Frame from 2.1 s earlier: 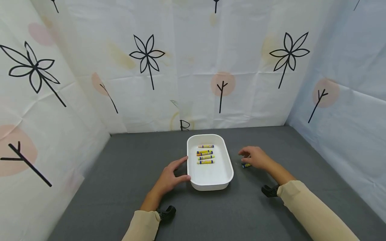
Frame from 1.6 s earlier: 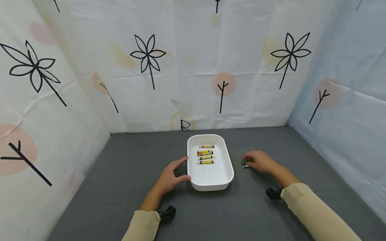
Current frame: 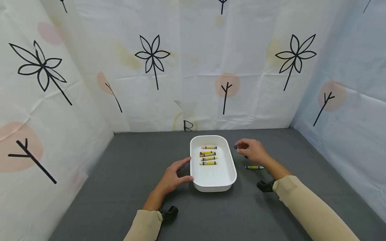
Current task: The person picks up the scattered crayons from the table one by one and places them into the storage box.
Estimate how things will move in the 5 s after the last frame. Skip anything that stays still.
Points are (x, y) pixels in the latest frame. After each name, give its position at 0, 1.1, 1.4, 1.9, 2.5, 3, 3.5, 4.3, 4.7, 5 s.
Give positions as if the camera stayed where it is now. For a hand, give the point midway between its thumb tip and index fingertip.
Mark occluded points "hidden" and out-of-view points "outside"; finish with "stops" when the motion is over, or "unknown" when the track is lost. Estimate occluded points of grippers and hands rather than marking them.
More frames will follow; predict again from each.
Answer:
dark blue crayon: (241, 152) (214, 145) (210, 150) (209, 158) stops
blue-green crayon with yellow wrapper: (254, 167) (254, 167) (254, 167) (254, 167) (254, 167) (254, 167) (254, 167) (251, 168) (249, 167) (247, 163)
right hand: (236, 149) (210, 144) (205, 149) (205, 148) (220, 144) (232, 150) (242, 158) (248, 168) (246, 165) (243, 161)

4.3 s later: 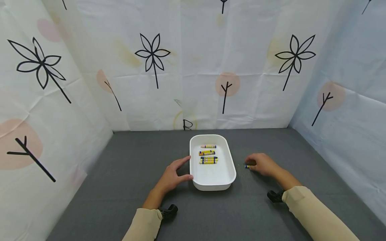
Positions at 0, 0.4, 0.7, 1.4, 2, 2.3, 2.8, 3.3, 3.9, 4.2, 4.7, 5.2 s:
blue-green crayon with yellow wrapper: (251, 167) (249, 166) (246, 163) (238, 149) (221, 143) (214, 143) (209, 148) (208, 155) stops
right hand: (247, 167) (245, 165) (242, 160) (234, 145) (217, 140) (210, 142) (205, 147) (216, 142) (235, 146) (245, 150) (259, 153) (267, 158)

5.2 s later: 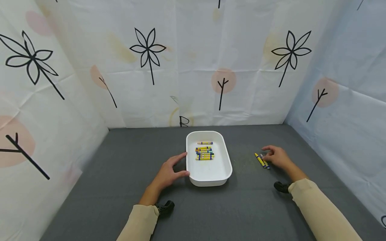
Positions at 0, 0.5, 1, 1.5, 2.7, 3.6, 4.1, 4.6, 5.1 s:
gray crayon with yellow wrapper: (265, 161) (266, 162) (267, 162) (268, 161) (232, 140) (207, 136) (202, 144) stops
right hand: (262, 154) (262, 158) (263, 160) (264, 158) (230, 137) (206, 135) (202, 136) (208, 133) (221, 130)

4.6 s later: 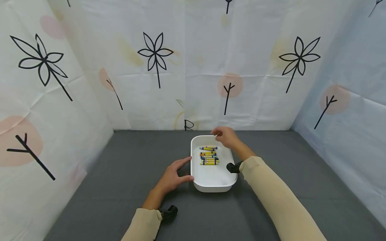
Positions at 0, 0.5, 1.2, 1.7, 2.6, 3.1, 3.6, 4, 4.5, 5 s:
yellow crayon: (266, 167) (266, 167) (266, 167) (266, 167) (265, 166) (259, 161) (247, 154) (239, 151) (225, 153) (215, 156)
right hand: (213, 137) (227, 135) (244, 147) (254, 155) (260, 164) (257, 159) (245, 151) (236, 148) (221, 150) (210, 156)

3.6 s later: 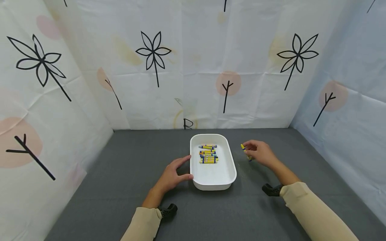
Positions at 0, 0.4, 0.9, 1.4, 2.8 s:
yellow crayon: (246, 152) (237, 149) (224, 151) (214, 154) (209, 170)
right hand: (244, 150) (235, 147) (220, 149) (209, 154) (205, 160)

